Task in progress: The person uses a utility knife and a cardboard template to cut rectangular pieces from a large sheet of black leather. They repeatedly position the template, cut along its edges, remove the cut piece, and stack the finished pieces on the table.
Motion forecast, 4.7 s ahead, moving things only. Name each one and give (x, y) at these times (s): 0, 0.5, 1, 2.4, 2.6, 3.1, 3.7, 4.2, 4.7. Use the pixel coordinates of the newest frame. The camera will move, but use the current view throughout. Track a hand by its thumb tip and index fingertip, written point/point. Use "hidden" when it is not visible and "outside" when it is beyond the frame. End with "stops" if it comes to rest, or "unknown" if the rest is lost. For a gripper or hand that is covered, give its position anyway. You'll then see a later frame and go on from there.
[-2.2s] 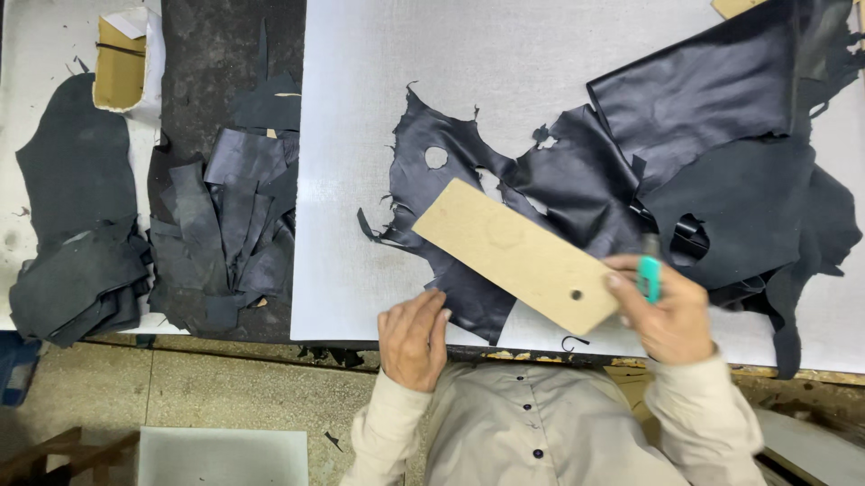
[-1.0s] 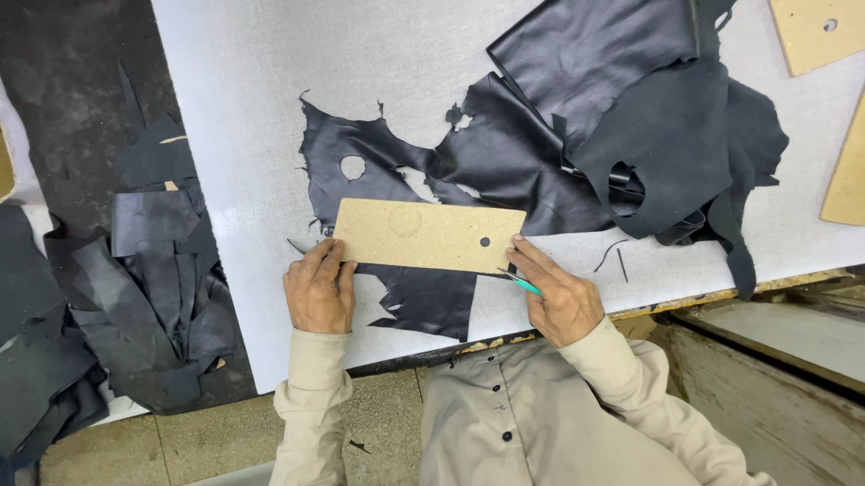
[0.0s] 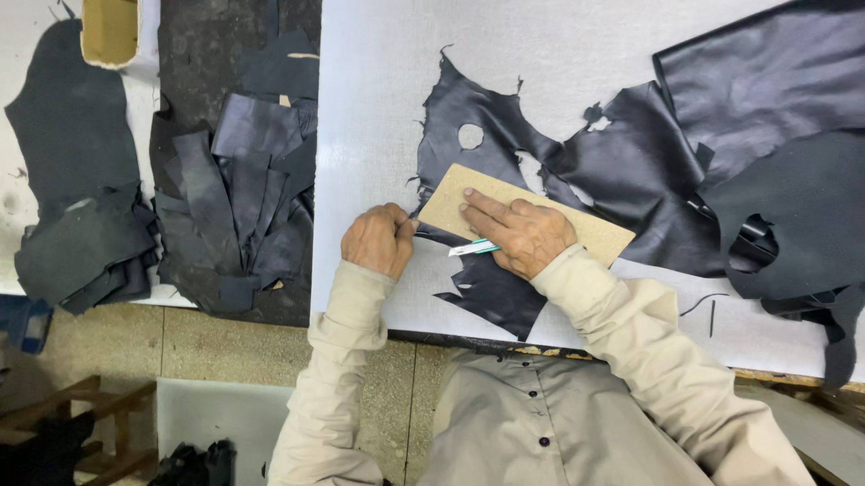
green utility knife: (476, 247) (470, 253) (666, 295) (608, 311) (611, 313) (615, 311) stops
left hand: (409, 222)/(400, 230) (396, 235)/(408, 212) (446, 239)/(431, 219) (442, 251)/(428, 233) (442, 249)/(431, 232) (514, 261)/(494, 228) (530, 270)/(509, 235) (443, 267)/(448, 231) (431, 284)/(449, 242)
right hand: (499, 244)/(468, 211) (486, 248)/(459, 212) (657, 271)/(654, 251) (618, 316)/(608, 268) (621, 318)/(608, 268) (625, 306)/(605, 264) stops

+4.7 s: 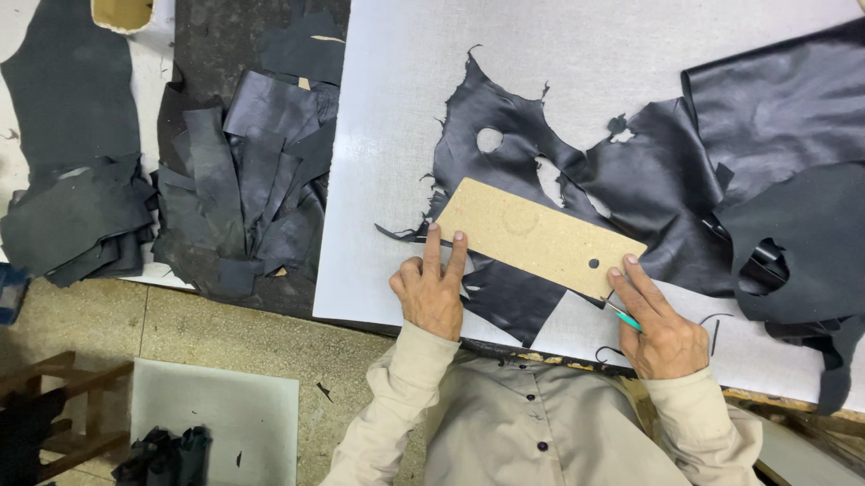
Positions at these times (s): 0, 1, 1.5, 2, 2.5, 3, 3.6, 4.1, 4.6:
green utility knife: (624, 317) (619, 316) (614, 317) (735, 308) (518, 189) (521, 195) (673, 261) (641, 274) (621, 408)
left hand: (439, 279)/(461, 238) (454, 284)/(466, 240) (505, 259)/(482, 237) (585, 280)/(510, 219) (574, 272)/(510, 220) (565, 277)/(509, 225) (580, 278)/(508, 224) (576, 283)/(519, 223) (552, 269)/(534, 217)
right hand: (629, 313)/(612, 274) (630, 310)/(610, 272) (624, 315)/(609, 272) (717, 317)/(744, 289) (539, 206)/(522, 179) (535, 226)/(527, 189) (709, 290)/(685, 258) (630, 293)/(649, 272) (598, 416)/(627, 406)

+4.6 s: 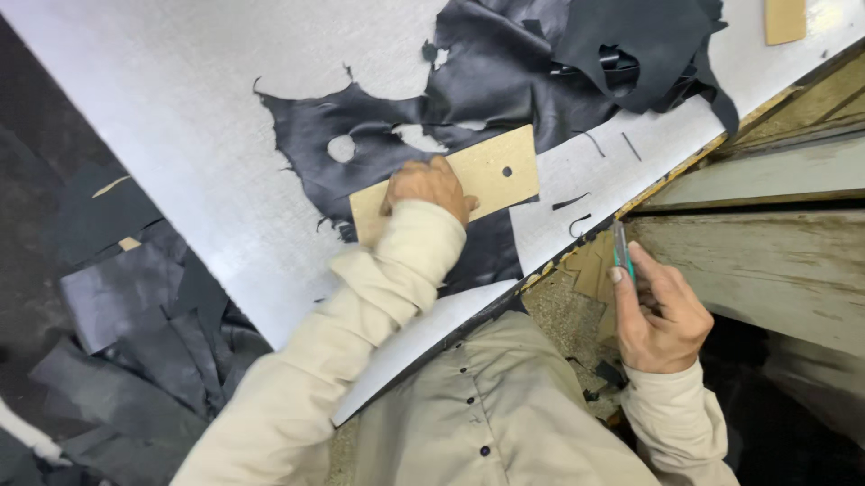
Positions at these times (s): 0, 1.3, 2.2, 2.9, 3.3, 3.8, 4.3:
wide cardboard template: (446, 186) (463, 196) (455, 188) (466, 233) (432, 316) (269, 220) (222, 257)
green utility knife: (622, 251) (448, 274) hidden (606, 229) (571, 203) (546, 176) hidden
wide rectangular black leather piece: hidden hidden hidden (441, 184) (441, 184) (444, 191) (504, 349)
left hand: (479, 201)/(428, 175) (500, 165)/(453, 187) (407, 215)/(476, 171) (475, 283)/(473, 219) (433, 325)/(433, 293) (252, 232)/(212, 195) (487, 395)/(461, 346)
right hand: (612, 273)/(623, 245) (453, 279)/(452, 260) (488, 230)/(473, 216) (579, 229)/(592, 194) (549, 207)/(559, 179) (529, 182)/(539, 176) (527, 264)/(526, 248)

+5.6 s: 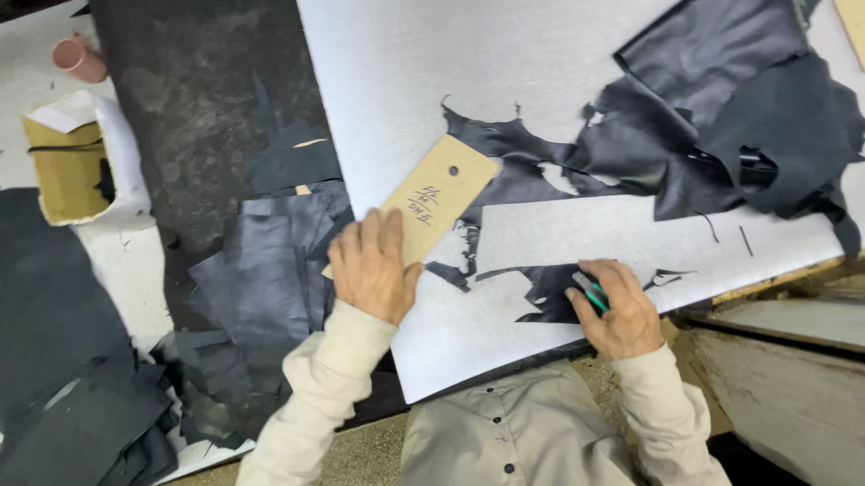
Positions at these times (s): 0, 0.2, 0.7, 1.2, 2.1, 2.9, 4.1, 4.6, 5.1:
wide cardboard template: (416, 209) (359, 163) (334, 144) stops
green utility knife: (593, 293) (615, 273) (628, 304) (629, 299) hidden (706, 288) (729, 192) (719, 169) (697, 178)
large black leather sheet: (730, 121) (730, 121) (730, 121) (730, 121) (730, 121) (730, 121) (853, 100) (815, 96) (815, 96)
black leather remnant with long tail: hidden hidden hidden hidden hidden hidden (433, 242) (456, 240) (447, 233)
small jagged black leather scrap: (554, 293) (575, 294) (610, 318) (626, 355) (626, 355) (626, 355) hidden hidden hidden
black leather scrap with holes: (514, 162) (514, 162) (503, 167) (503, 172) (468, 229) (632, 299) hidden hidden hidden
left hand: (422, 269)/(399, 216) (380, 215)/(348, 171) (462, 261)/(455, 259) (458, 236)/(455, 231) (542, 191)/(533, 189) (611, 357)/(594, 340) (406, 263)/(362, 221) (631, 311)/(576, 240) (514, 292)/(461, 243)
right hand: (573, 292)/(584, 263) (591, 283)/(609, 253) (618, 314)/(614, 290) (620, 314)/(610, 282) (592, 205)/(580, 184) (684, 276)/(711, 249) (697, 205)/(727, 167) (697, 178)/(723, 151) (670, 190)/(688, 142)

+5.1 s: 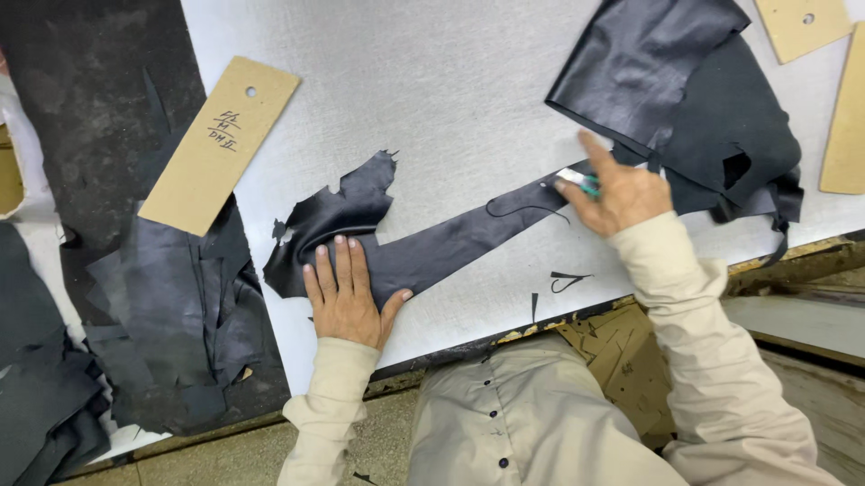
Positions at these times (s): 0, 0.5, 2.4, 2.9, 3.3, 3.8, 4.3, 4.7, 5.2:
narrow cardboard template: (846, 119) hidden (798, 93) (455, 239) (470, 238) (473, 236) (471, 241) (473, 239) (485, 241)
green utility knife: (582, 182) (467, 238) hidden (569, 228) (560, 238) (580, 222) (538, 192) (574, 223) (415, 257)
left hand: (410, 294)/(353, 245) (415, 302)/(368, 239) (459, 306)/(407, 272) (428, 293)/(407, 276) (434, 293)/(419, 287) (446, 288)/(419, 276) (574, 299)/(514, 227) (581, 308)/(511, 234) (577, 319)/(512, 255)
right hand: (557, 194)/(574, 144) (493, 234)/(469, 226) (764, 176)/(771, 150) (556, 224)/(544, 200) (560, 236)/(546, 212) (575, 234)/(574, 204) (550, 219)/(544, 197) (564, 227)/(557, 209) (443, 264)/(417, 249)

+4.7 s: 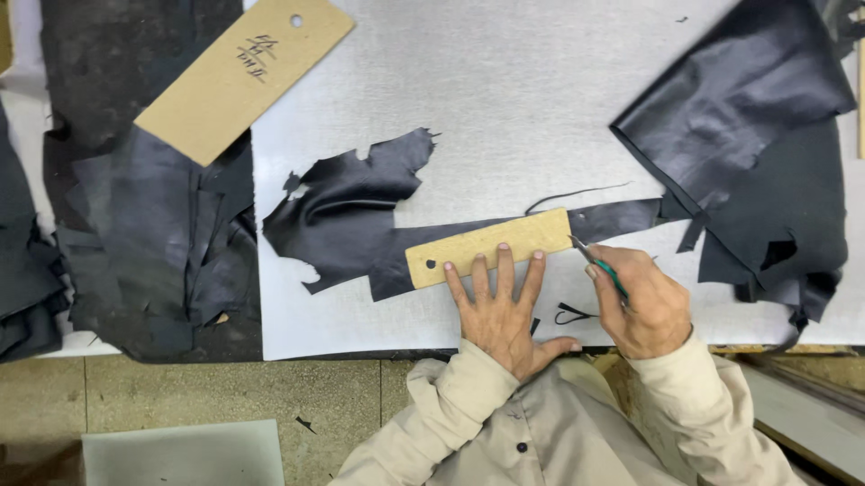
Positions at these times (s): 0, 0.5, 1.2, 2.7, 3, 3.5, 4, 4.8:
narrow cardboard template: (488, 248) (495, 249) (495, 243) (514, 311) (514, 311) (509, 306) (551, 296) (598, 246)
green utility knife: (601, 267) (421, 248) (555, 313) (601, 220) (618, 306) (554, 309) (607, 303) (658, 252)
narrow rectangular black leather piece: hidden hidden hidden (504, 241) (580, 242) (186, 220) (178, 235) (178, 235)
black leather remnant with long tail: (341, 216) (341, 216) (341, 216) (341, 213) (344, 216) (344, 216) (353, 152) (407, 237)
left hand: (575, 347)/(528, 254) (566, 354)/(520, 272) (478, 265)/(493, 225) (451, 305)/(387, 252) (527, 354)/(490, 278) (261, 244)/(178, 215) (342, 107)/(319, 97) (456, 318)/(428, 291)
right hand: (589, 267)/(588, 247) (448, 263)/(426, 241) (539, 308)/(541, 286) (577, 218)/(592, 208) (601, 303)/(594, 277) (529, 328)/(533, 269) (567, 309)/(589, 295) (621, 257)/(634, 255)

